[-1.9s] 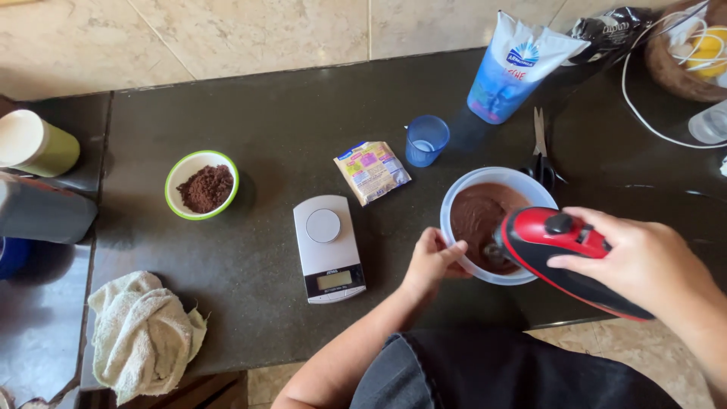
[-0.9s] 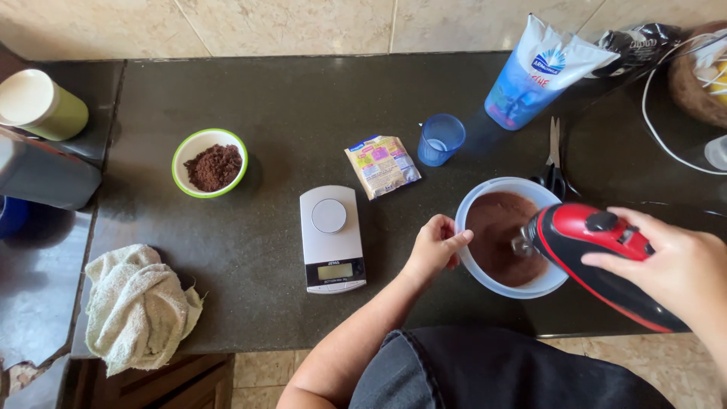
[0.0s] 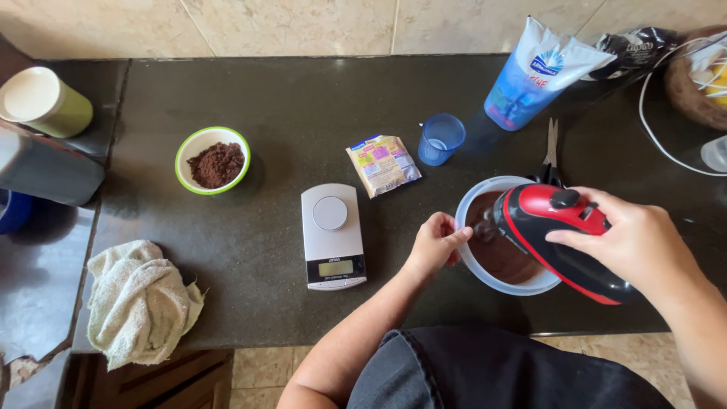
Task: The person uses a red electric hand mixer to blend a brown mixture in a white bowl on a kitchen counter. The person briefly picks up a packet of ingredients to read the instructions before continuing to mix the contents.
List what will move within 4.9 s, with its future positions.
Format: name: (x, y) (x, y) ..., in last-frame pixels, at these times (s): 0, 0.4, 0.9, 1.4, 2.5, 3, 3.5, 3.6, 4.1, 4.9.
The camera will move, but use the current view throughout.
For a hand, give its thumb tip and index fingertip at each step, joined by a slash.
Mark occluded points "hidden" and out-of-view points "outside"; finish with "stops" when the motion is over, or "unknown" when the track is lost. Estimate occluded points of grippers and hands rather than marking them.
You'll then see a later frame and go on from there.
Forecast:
red and black electric hand mixer: (559, 233) (551, 234) (554, 233) (552, 233) (550, 237) (582, 259) (565, 251) (575, 249) (566, 257) (577, 261)
right hand: (551, 240)/(569, 196) (542, 243)/(561, 194) (547, 243)/(569, 193) (545, 241)/(567, 194) (544, 246)/(565, 195) (573, 264)/(589, 218) (560, 259)/(575, 209) (569, 257)/(594, 208) (561, 265)/(574, 217) (569, 270)/(587, 222)

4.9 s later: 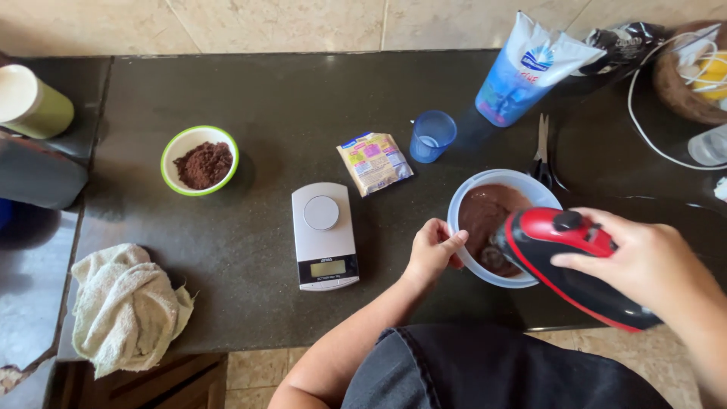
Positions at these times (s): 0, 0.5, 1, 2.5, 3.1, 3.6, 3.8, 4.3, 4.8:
red and black electric hand mixer: (568, 256) (540, 241) (533, 246) (531, 235) (532, 241) (530, 236) (531, 239) (533, 244) (534, 251)
left hand: (465, 232)/(449, 238) (480, 269)/(479, 272) (454, 239)/(449, 249) (471, 260)/(470, 275) (457, 245)/(455, 262) (467, 257)/(462, 274) (469, 264)/(472, 258) (454, 244)/(446, 251) (446, 236)/(442, 251)
right hand: (561, 265)/(578, 217) (534, 255)/(555, 198) (528, 260)/(545, 205) (526, 249)/(547, 193) (526, 256)/(546, 200) (527, 250)/(547, 195) (527, 255)/(545, 199) (528, 259)/(547, 203) (530, 265)/(546, 210)

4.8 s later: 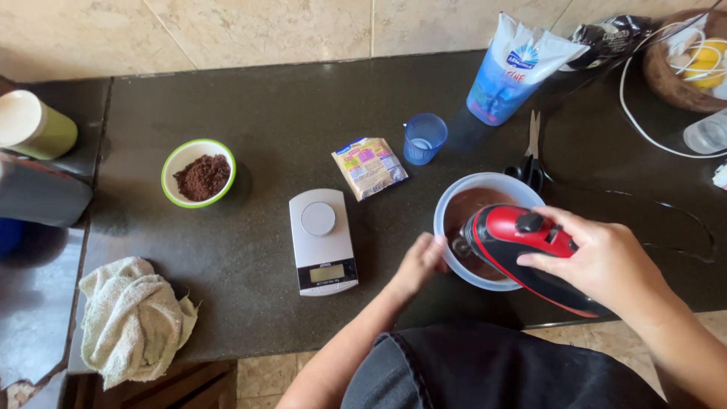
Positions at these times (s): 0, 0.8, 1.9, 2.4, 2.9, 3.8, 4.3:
red and black electric hand mixer: (528, 251) (525, 249) (529, 248) (555, 263) (579, 266) (536, 242) (534, 244)
white plastic mixing bowl with brown mixture: (492, 231) (493, 230) (492, 246) (492, 247) (495, 248) (489, 244) (489, 245)
right hand: (526, 265)/(538, 210) (524, 265)/(539, 208) (533, 268)/(539, 210) (550, 281)/(563, 222) (575, 281)/(587, 225) (528, 253)/(543, 204) (529, 257)/(538, 205)

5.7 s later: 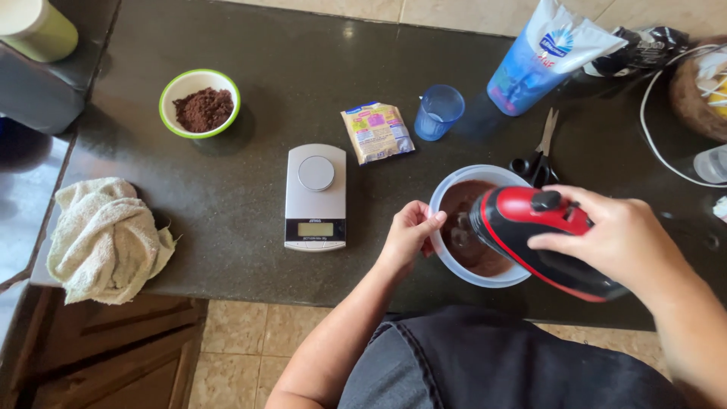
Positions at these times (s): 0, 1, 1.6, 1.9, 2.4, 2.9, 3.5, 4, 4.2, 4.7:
red and black electric hand mixer: (541, 234) (548, 229) (531, 239) (533, 240) (531, 233) (561, 243) (537, 207) (540, 224) (544, 214) (544, 234)
white plastic mixing bowl with brown mixture: (486, 225) (478, 197) (494, 227) (496, 224) (498, 222) (478, 216) (487, 218) stops
left hand: (443, 214)/(429, 222) (436, 212)/(429, 219) (434, 223)/(431, 237) (443, 228)/(436, 237) (463, 242)/(453, 247) (438, 212)/(422, 218) (446, 216)/(430, 220) stops
right hand: (537, 248)/(551, 194) (543, 244)/(557, 189) (526, 253)/(544, 196) (528, 254)/(546, 197) (524, 247)/(547, 191) (555, 255)/(575, 203) (525, 228)/(542, 178) (532, 236)/(549, 186) (532, 225)/(557, 175) (537, 246)/(551, 196)

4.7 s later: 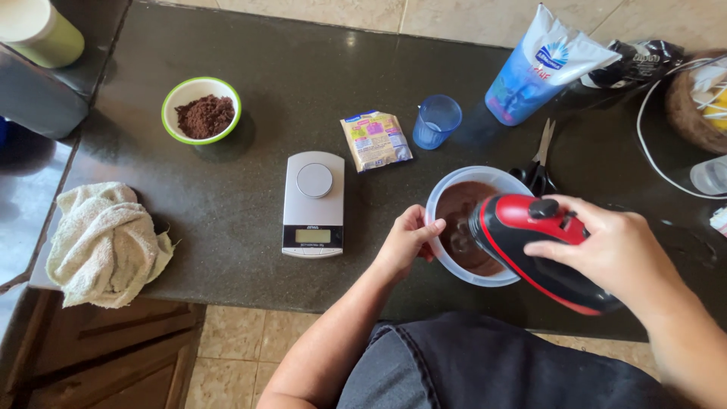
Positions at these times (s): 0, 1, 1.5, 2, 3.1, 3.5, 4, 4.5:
red and black electric hand mixer: (540, 243) (549, 248) (531, 236) (518, 253) (518, 250) (520, 245) (524, 254) (527, 252)
white plastic mixing bowl with brown mixture: (483, 226) (485, 225) (493, 227) (481, 237) (485, 235) (490, 235) (489, 234) (495, 243)
left hand: (443, 221)/(430, 227) (445, 222)/(430, 228) (459, 263)/(458, 267) (429, 241)/(426, 253) (429, 239)/(429, 255) (452, 260)/(450, 260) (441, 239)/(433, 250) (451, 250)/(438, 254)
right hand: (532, 254)/(547, 205) (544, 259)/(555, 212) (523, 250)/(544, 199) (512, 268)/(528, 214) (512, 267)/(534, 211) (518, 261)/(539, 206) (518, 269)/(539, 215) (523, 268)/(548, 213)

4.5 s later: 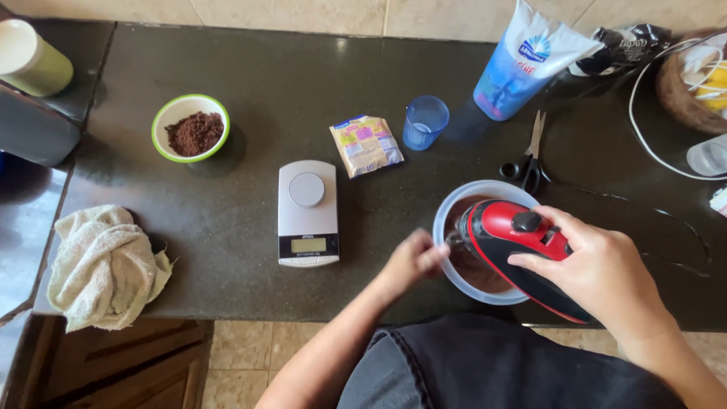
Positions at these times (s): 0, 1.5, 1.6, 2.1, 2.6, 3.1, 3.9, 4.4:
red and black electric hand mixer: (520, 249) (529, 259) (527, 249) (549, 268) (543, 272) (547, 268) (557, 270) (564, 277)
white plastic mixing bowl with brown mixture: (491, 241) (490, 235) (493, 245) (477, 218) (485, 229) (489, 239) (478, 232) (485, 234)
left hand: (447, 250)/(434, 254) (448, 230)/(432, 232) (455, 236)/(437, 238) (438, 221)/(419, 224) (445, 229)/(426, 229) (451, 237)/(432, 236) (438, 232)/(417, 232) (444, 232)/(424, 232)
right hand: (517, 265)/(539, 209) (538, 274)/(550, 220) (537, 267)/(551, 212) (552, 288)/(574, 237) (548, 296)/(569, 242) (549, 288)/(576, 238) (564, 293)/(585, 240) (571, 302)/(589, 248)

